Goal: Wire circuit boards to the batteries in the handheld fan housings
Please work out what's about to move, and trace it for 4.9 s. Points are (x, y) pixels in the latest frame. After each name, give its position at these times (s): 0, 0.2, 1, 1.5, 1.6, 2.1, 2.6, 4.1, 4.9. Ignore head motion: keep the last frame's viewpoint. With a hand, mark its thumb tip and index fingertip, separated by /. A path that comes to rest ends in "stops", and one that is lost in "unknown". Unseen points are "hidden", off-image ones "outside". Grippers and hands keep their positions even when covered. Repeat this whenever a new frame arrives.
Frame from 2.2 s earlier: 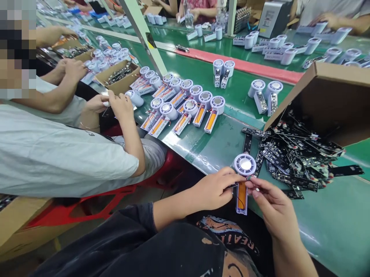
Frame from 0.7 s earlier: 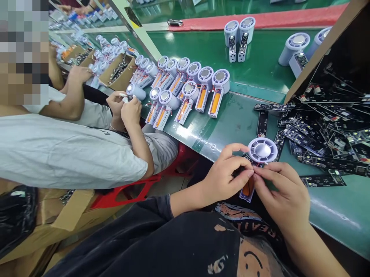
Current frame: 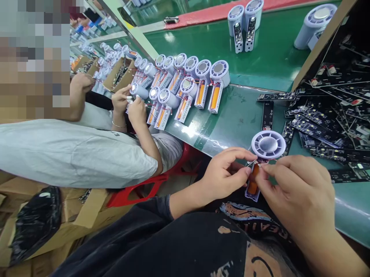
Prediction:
lavender handheld fan housing with orange battery: (262, 159) (263, 159) (262, 159) (262, 159) (262, 159) (263, 161) (265, 158) (264, 160) (270, 157)
narrow black circuit board: (249, 165) (243, 160) (248, 162) (250, 165) (250, 167) (247, 162) (251, 166) (251, 167) (269, 186)
left hand: (253, 170)/(256, 162) (248, 166)/(255, 160) (257, 168)/(254, 155) (260, 171)/(255, 162) (259, 172)/(255, 165) (253, 167)/(256, 160) (262, 170)/(259, 170) (253, 179)/(261, 153) (260, 167)/(261, 170)
right hand: (261, 168)/(263, 177) (263, 168)/(264, 173) (262, 165)/(262, 166) (261, 163)/(263, 171) (259, 164)/(262, 173) (278, 168)/(279, 162) (264, 168)/(262, 167) (263, 174)/(275, 179) (265, 189)/(255, 193)

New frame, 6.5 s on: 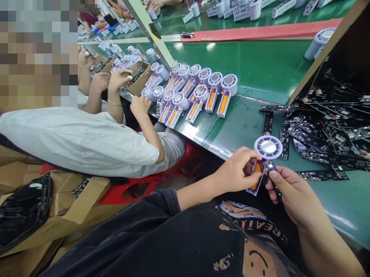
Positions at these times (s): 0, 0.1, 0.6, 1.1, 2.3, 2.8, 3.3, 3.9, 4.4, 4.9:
lavender handheld fan housing with orange battery: (263, 160) (262, 159) (262, 160) (265, 158) (272, 167) (271, 169) (280, 178) (282, 183) outside outside
narrow black circuit board: (273, 177) (272, 177) (273, 178) (277, 177) (284, 184) (284, 182) (292, 181) (292, 183) hidden hidden
narrow black circuit board: (268, 123) (268, 123) (268, 123) (268, 123) (268, 123) (268, 123) (268, 123) (268, 123) (268, 123) (268, 139)
left hand: (258, 172)/(258, 157) (256, 170)/(260, 148) (258, 158)/(275, 137) (259, 159)/(266, 144) (263, 166)/(275, 153) (267, 167)/(272, 154) (272, 178)/(279, 165) (276, 176)/(280, 170) (258, 138)/(267, 129) (260, 150)/(265, 140)
right hand: (268, 169)/(266, 177) (267, 169)/(266, 177) (267, 170)/(266, 177) (273, 168)/(281, 163) (281, 187)/(277, 173) (281, 182)/(275, 171) (297, 194)/(315, 167) (291, 187)/(295, 175) unknown

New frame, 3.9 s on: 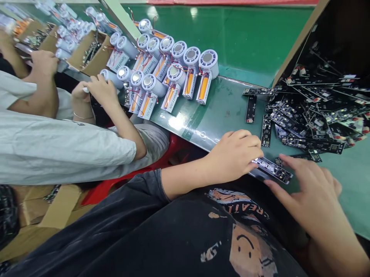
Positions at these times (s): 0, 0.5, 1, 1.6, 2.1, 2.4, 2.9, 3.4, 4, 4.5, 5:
lavender handheld fan housing with orange battery: (265, 166) outside outside outside outside outside outside outside outside hidden hidden
lavender handheld fan housing with orange battery: (206, 73) (206, 73) (206, 73) (206, 73) (236, 122) (233, 137) (242, 159) (255, 173) (250, 164) (232, 134) (234, 137)
narrow black circuit board: hidden hidden hidden hidden hidden hidden hidden hidden hidden (236, 147) (219, 151)
narrow black circuit board: (251, 109) (251, 109) (251, 126) (251, 151) (263, 148) hidden hidden hidden hidden hidden hidden
left hand: (258, 164)/(262, 157) (242, 125)/(251, 115) (244, 138)/(249, 126) (207, 97)/(201, 87) (226, 131)/(239, 112) (223, 139)/(231, 126) (241, 161)/(251, 150) (261, 137)/(272, 131) (281, 128)/(284, 129) (226, 144)/(236, 141) (233, 158)/(229, 151)

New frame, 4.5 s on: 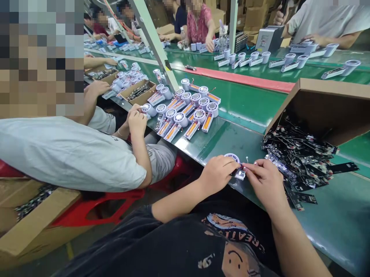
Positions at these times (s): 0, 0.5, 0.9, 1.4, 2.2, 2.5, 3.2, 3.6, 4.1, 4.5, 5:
narrow black circuit board: (239, 174) (225, 176) (224, 173) (229, 179) (231, 179) (227, 177) (205, 179) (206, 162) (210, 149) (217, 184) (224, 168)
left hand: (231, 171)/(239, 169) (236, 182)/(232, 177) (236, 176)/(234, 179) (230, 180)/(235, 175) (234, 178)/(234, 177) (235, 179)/(237, 176) (212, 171)/(211, 164) (209, 146)/(208, 136) (210, 143)/(204, 134) (225, 172)/(229, 164) (232, 175)/(234, 176)
right hand: (247, 166)/(241, 165) (240, 175)/(237, 173) (236, 175)/(234, 171) (237, 173)/(235, 174) (237, 174)/(234, 176) (240, 172)/(237, 174) (240, 172)/(238, 173) (239, 173)/(238, 174) (238, 172)/(236, 175) stops

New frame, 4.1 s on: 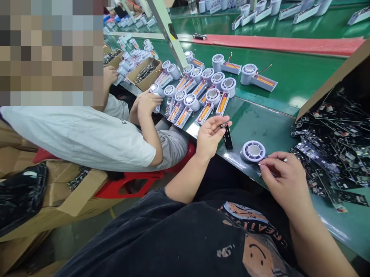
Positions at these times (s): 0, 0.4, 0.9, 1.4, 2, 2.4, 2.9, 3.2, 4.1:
lavender handheld fan housing with orange battery: (257, 155) (258, 156) (259, 155) (261, 158) (259, 158) (258, 155) (259, 154) (257, 155) (263, 161)
narrow black circuit board: (227, 136) (237, 177) (244, 158) (240, 164) (238, 167) (249, 166) (249, 164) (245, 169) (248, 165)
left hand: (228, 129)/(220, 119) (246, 163)/(250, 155) (255, 167)/(256, 167) (244, 171)/(250, 157) (245, 170)/(248, 161) (245, 169)/(254, 163) (246, 167)/(255, 161) (249, 172)/(255, 165) (251, 169)/(256, 161)
right hand: (262, 164)/(258, 166) (262, 165)/(257, 166) (260, 166)/(257, 168) (262, 164)/(259, 167) (259, 166)/(256, 169) (256, 168)/(255, 169) (258, 165)/(258, 169) (259, 166)/(256, 168) (275, 171)/(290, 149)

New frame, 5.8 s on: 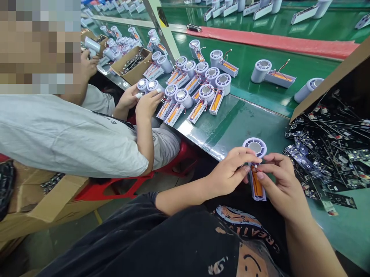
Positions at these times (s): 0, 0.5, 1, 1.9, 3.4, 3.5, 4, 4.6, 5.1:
lavender handheld fan housing with orange battery: (256, 164) (257, 168) (256, 167) (255, 167) (267, 160) stops
narrow black circuit board: hidden hidden hidden (234, 164) (251, 161) (250, 160) (253, 159) (257, 160) (247, 155)
left hand: (248, 168)/(260, 165) (250, 165)/(254, 170) (249, 164)/(257, 163) (236, 167)/(240, 165) (264, 165)/(262, 167) (263, 163)/(261, 166) (261, 165)/(255, 157) (265, 161)/(259, 159) (254, 158)/(248, 152)
right hand: (257, 172)/(253, 171) (262, 170)/(262, 161) (268, 168)/(262, 166) (265, 170)/(261, 171) (265, 167)/(265, 168) (265, 167)/(264, 167) (265, 168)/(267, 169) (263, 170)/(267, 171) (283, 166)/(285, 166)

